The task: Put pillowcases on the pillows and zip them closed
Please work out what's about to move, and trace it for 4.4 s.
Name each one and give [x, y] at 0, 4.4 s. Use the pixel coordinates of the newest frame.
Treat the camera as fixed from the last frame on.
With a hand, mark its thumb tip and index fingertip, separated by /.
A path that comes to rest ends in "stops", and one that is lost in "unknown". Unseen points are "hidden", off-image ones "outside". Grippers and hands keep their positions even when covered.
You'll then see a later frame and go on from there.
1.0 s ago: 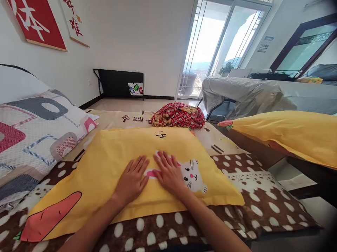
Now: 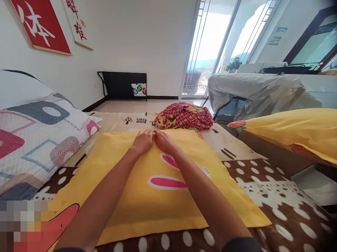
left hand: [151, 138]/[153, 133] [110, 171]/[115, 156]
right hand: [156, 137]/[154, 135] [188, 152]/[187, 144]

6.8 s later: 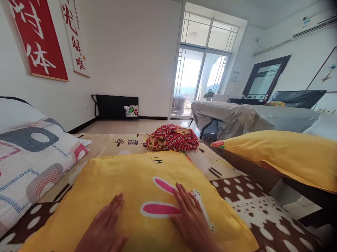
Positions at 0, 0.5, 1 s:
left hand: [129, 230]/[131, 202] [146, 240]/[149, 202] [146, 239]/[149, 202]
right hand: [174, 211]/[170, 188] [154, 226]/[152, 197] unknown

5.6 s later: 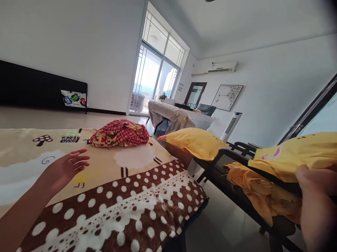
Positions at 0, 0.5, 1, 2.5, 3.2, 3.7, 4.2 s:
red plaid teddy-bear pillowcase: [120, 134] [120, 134] [120, 134] hidden [29, 157] [40, 191] [47, 188]
left hand: [80, 153]/[87, 150] [65, 176]/[68, 174] [76, 195]/[82, 185] [58, 183]/[32, 158] outside outside outside

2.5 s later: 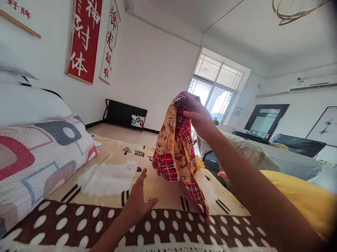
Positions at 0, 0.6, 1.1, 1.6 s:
red plaid teddy-bear pillowcase: hidden [150, 169] [154, 198] [153, 196]
left hand: [153, 194]/[143, 168] [102, 163]/[100, 163] [129, 176]/[129, 160] [126, 171]/[125, 178]

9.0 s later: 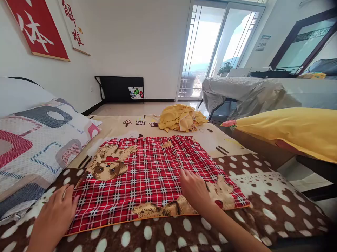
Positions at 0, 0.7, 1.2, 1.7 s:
right hand: [178, 178]/[173, 176] [159, 189]/[158, 172] [121, 174]/[122, 162] [161, 150]/[163, 145]

